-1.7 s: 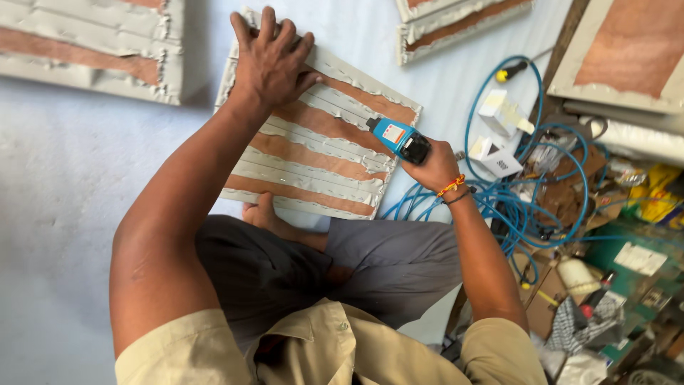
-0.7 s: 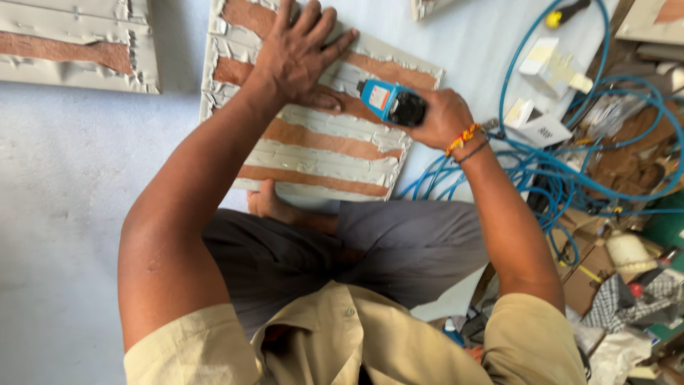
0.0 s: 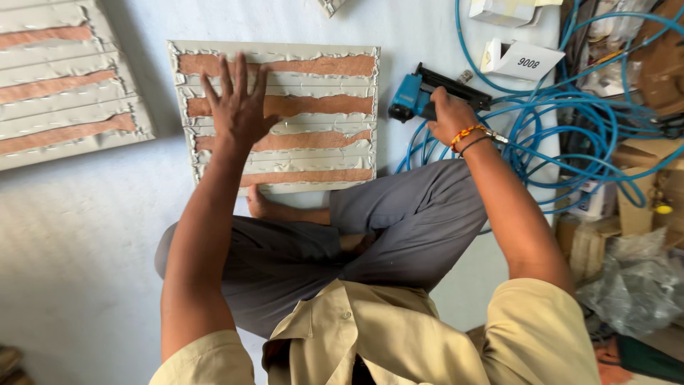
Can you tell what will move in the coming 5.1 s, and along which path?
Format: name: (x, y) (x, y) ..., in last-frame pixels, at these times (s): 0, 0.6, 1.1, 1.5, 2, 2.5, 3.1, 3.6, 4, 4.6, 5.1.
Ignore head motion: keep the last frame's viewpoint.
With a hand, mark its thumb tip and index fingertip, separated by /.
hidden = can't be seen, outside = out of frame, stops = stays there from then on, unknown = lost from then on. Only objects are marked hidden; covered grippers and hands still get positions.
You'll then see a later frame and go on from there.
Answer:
beige upholstered wooden slat: (332, 5) (332, 5) (332, 5) outside outside (300, 4) (260, 27) (271, 27) (268, 25) (266, 28) (264, 30)
left hand: (285, 120)/(262, 65) (241, 139)/(187, 104) (242, 147)/(187, 116) (248, 116)/(216, 86) (235, 85)/(203, 54) (201, 9)/outside (174, 30)/(142, 10) (183, 31)/(153, 11) (352, 23)/outside (356, 27)/outside (357, 32)/(327, 1)
right hand: (428, 125)/(436, 99) (402, 116)/(408, 100) (365, 79)/(372, 68) outside (273, 17)/(273, 22) outside (364, 29)/(363, 20) (377, 32)/(373, 24) (371, 41)/(371, 26) (369, 45)/(370, 37) (372, 55)/(371, 51)

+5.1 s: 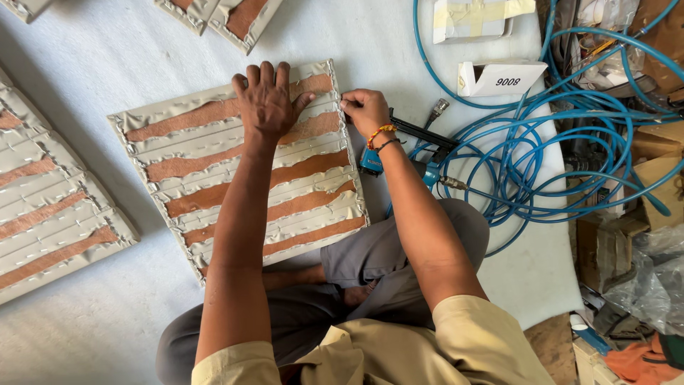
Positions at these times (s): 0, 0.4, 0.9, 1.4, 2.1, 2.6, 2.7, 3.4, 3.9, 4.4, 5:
blue pneumatic staple gun: (411, 153) (411, 153) (411, 153) (411, 153) (402, 147) (398, 112) (381, 106) (371, 107) (377, 101) (340, 110) (354, 118)
beige upholstered wooden slat: (224, 107) (224, 107) (223, 112) (227, 112) (226, 116) (226, 113) (227, 111) (233, 109) (232, 109) (238, 107) (239, 106)
left hand: (317, 94)/(279, 70) (316, 90)/(279, 69) (314, 92)/(280, 77) (313, 91)/(282, 79) (311, 92)/(283, 80) (316, 91)/(288, 78) (318, 90)/(290, 77) (318, 88)/(291, 76) (310, 85)/(292, 81) (300, 91)/(293, 66) (302, 91)/(297, 67)
right hand: (341, 103)/(340, 98) (341, 105)/(342, 97) (344, 107)/(343, 101) (345, 107)/(347, 103) (398, 178)/(412, 158) (410, 129)/(410, 106) (398, 118)/(389, 97) (387, 114)/(373, 96) (394, 109)/(390, 93) (359, 119)/(355, 106) (373, 131)/(359, 107)

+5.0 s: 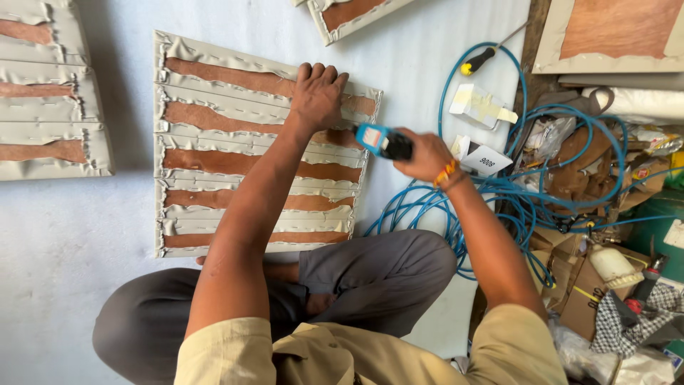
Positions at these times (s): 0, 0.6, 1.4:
blue pneumatic staple gun: (383, 141) (348, 167) (239, 87)
panel of joined upholstered slats: (260, 176) (252, 175) (218, 175)
beige upholstered wooden slat: (269, 82) (275, 79) (239, 69)
left hand: (339, 99)/(343, 77) (182, 34)/(170, 15) (175, 41)/(174, 42)
right hand: (395, 158)/(391, 134) (357, 188)/(351, 154) (251, 110)/(251, 94)

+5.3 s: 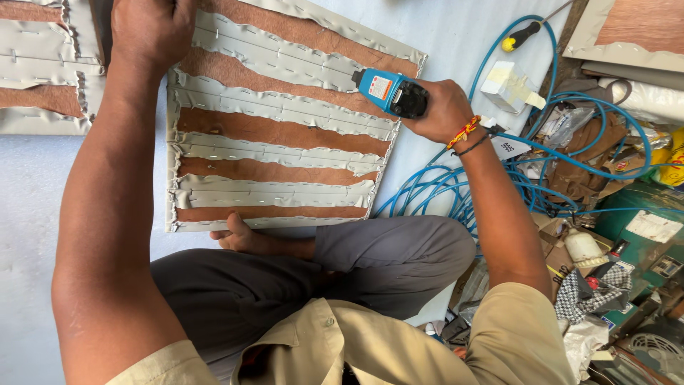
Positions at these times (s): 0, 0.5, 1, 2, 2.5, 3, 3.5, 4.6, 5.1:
blue pneumatic staple gun: (392, 93) (397, 90) (424, 140) (427, 149) stops
beige upholstered wooden slat: hidden (310, 36) (325, 44) (347, 42) stops
right hand: (400, 113)/(406, 97) (410, 113)/(416, 93) (415, 162)/(427, 143) (439, 137)/(442, 129) (459, 36)/(462, 34) (418, 38)/(413, 31) (415, 40)/(415, 34) (400, 54)/(404, 45) (399, 51)/(402, 43)

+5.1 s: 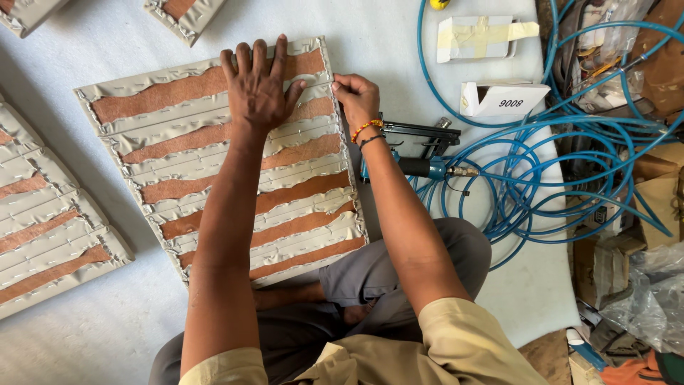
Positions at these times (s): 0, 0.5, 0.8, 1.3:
left hand: (303, 76)/(276, 34) (304, 76)/(272, 32) (303, 73)/(267, 37) (297, 73)/(271, 48)
right hand: (330, 81)/(331, 72) (329, 93)/(332, 78) (330, 92)/(333, 78) (401, 184)/(410, 159)

